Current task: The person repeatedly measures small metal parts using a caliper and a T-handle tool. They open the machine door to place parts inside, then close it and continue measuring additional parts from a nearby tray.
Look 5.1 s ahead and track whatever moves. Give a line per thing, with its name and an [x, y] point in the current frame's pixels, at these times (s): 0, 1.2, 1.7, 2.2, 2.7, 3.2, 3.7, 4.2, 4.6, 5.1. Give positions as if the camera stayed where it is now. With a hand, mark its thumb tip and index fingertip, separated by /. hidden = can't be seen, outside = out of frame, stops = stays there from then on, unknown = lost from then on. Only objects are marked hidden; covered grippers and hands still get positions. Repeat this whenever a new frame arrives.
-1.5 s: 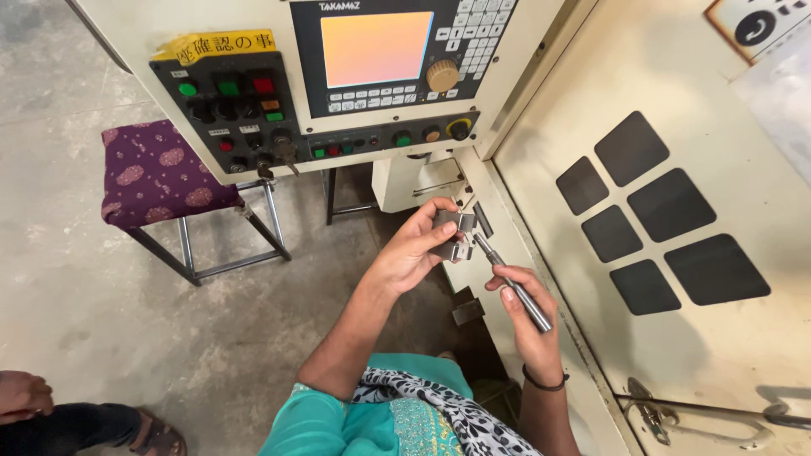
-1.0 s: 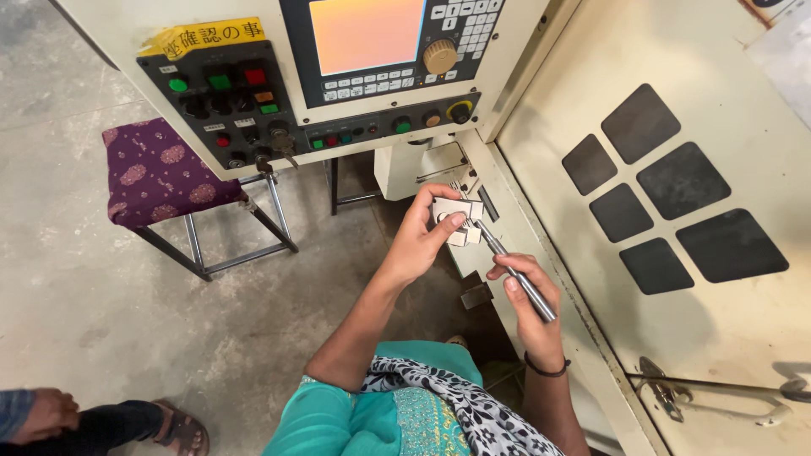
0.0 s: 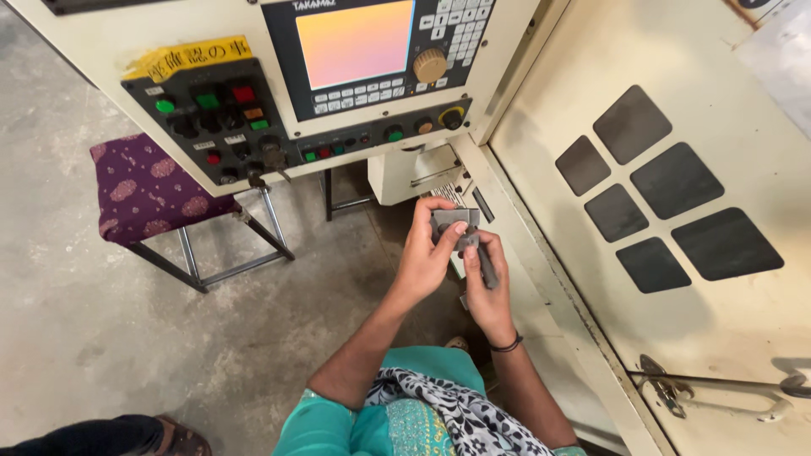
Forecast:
U-shaped steel snap gauge: [455, 227] [473, 253] [470, 260] [469, 249] [464, 254] [470, 259] [467, 253] [473, 260] [479, 276] [498, 296]
machined steel shaft: [483, 257] [501, 241] [488, 253] [498, 257] [481, 254] [484, 254] [480, 253] [496, 259] [502, 263] [518, 283]
left hand: [461, 225]/[450, 208] [472, 245]/[460, 242] [455, 235]/[450, 252] [455, 240]/[462, 238] [447, 241]/[459, 238] [451, 238]/[454, 247] [447, 229]/[451, 245] [461, 242]/[455, 246] [468, 259]/[454, 269] [489, 284]/[474, 286]
right hand: [467, 245]/[466, 238] [504, 242]/[495, 238] [498, 253]/[485, 248] [491, 241]/[477, 242] [490, 245]/[463, 251] [483, 253]/[471, 257] [494, 253]/[470, 255] [489, 260]/[471, 252] [497, 275]/[488, 263] [520, 300]/[510, 283]

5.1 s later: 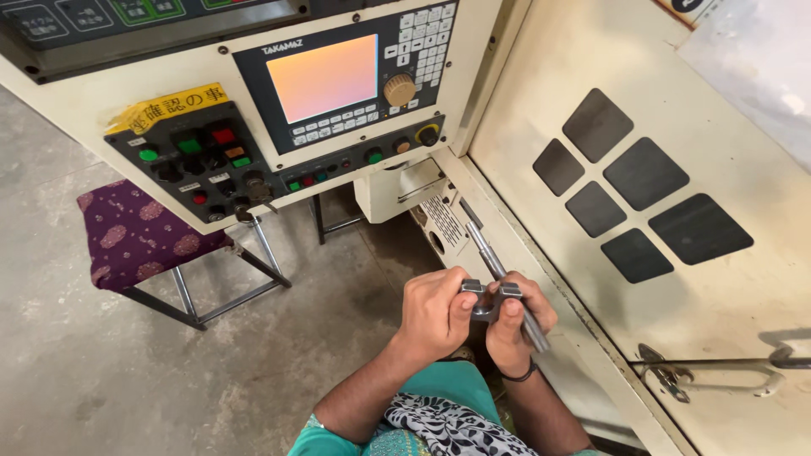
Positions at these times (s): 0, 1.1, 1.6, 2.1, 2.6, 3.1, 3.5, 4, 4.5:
U-shaped steel snap gauge: [488, 301] [520, 297] [521, 302] [528, 323] [531, 339] [527, 338] [516, 330] [459, 296] [385, 242]
machined steel shaft: [507, 286] [539, 283] [540, 288] [547, 311] [551, 326] [549, 328] [534, 318] [470, 278] [396, 227]
left hand: [476, 291]/[464, 294] [513, 293]/[489, 291] [510, 296]/[494, 294] [521, 319]/[497, 315] [526, 334]/[501, 328] [524, 333]/[500, 327] [512, 316]/[489, 320] [447, 273]/[437, 284] [358, 232]/[380, 244]
right hand: [510, 303]/[500, 287] [546, 308]/[532, 282] [548, 313]/[532, 288] [556, 334]/[538, 310] [559, 351]/[542, 324] [558, 348]/[540, 324] [543, 336]/[522, 318] [473, 290]/[460, 288] [400, 223]/[389, 235]

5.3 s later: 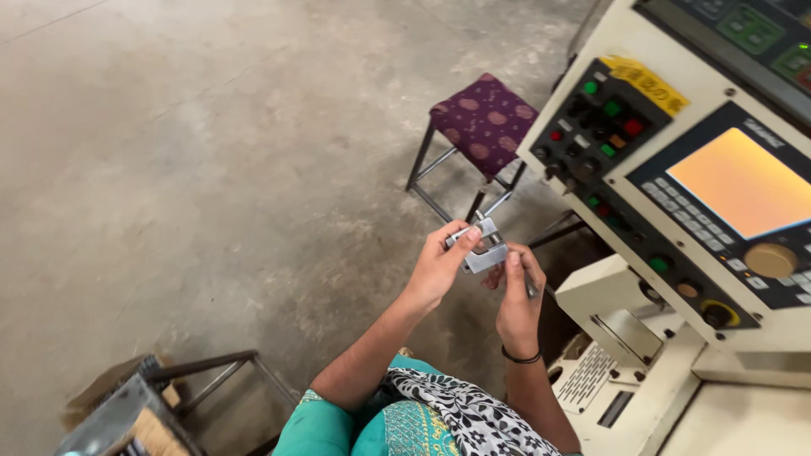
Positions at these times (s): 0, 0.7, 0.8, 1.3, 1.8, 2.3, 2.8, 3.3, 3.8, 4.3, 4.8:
U-shaped steel snap gauge: [479, 247] [446, 271] [444, 263] [396, 229] [325, 179] [305, 123] [325, 113] [353, 121] [374, 163] [498, 238] [601, 364]
machined steel shaft: [506, 255] [487, 276] [490, 278] [449, 237] [380, 165] [340, 121] [357, 105] [384, 138] [420, 160] [546, 264] [619, 433]
left hand: [473, 232]/[480, 242] [441, 249]/[451, 267] [434, 245]/[451, 255] [384, 221]/[401, 220] [290, 148]/[324, 170] [270, 96]/[304, 112] [294, 86]/[329, 104] [329, 98]/[358, 121] [345, 141]/[379, 158] [481, 203]/[503, 232] [614, 327]/[617, 364]
right hand: [514, 254]/[496, 252] [502, 278]/[479, 277] [504, 277]/[481, 276] [459, 232]/[440, 236] [391, 160]/[376, 166] [349, 117]/[337, 124] [365, 104]/[354, 106] [383, 143]/[384, 148] [436, 169]/[422, 161] [551, 295]/[555, 265] outside/[624, 423]

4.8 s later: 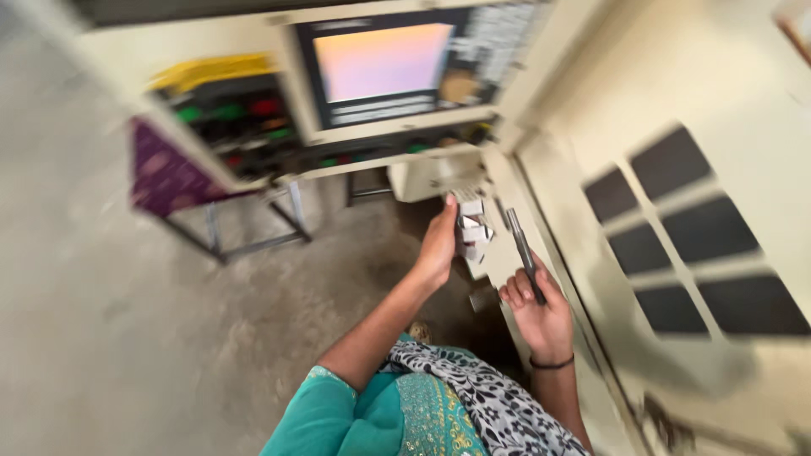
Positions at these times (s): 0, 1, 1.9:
U-shaped steel snap gauge: [471, 228] [425, 220] [452, 244]
machined steel shaft: [526, 256] [472, 240] [536, 283]
left hand: [449, 199]/[477, 215] [409, 200]/[420, 199] [446, 241]/[456, 224]
right hand: [542, 271]/[521, 245] [484, 267]/[481, 246] [569, 289]/[555, 295]

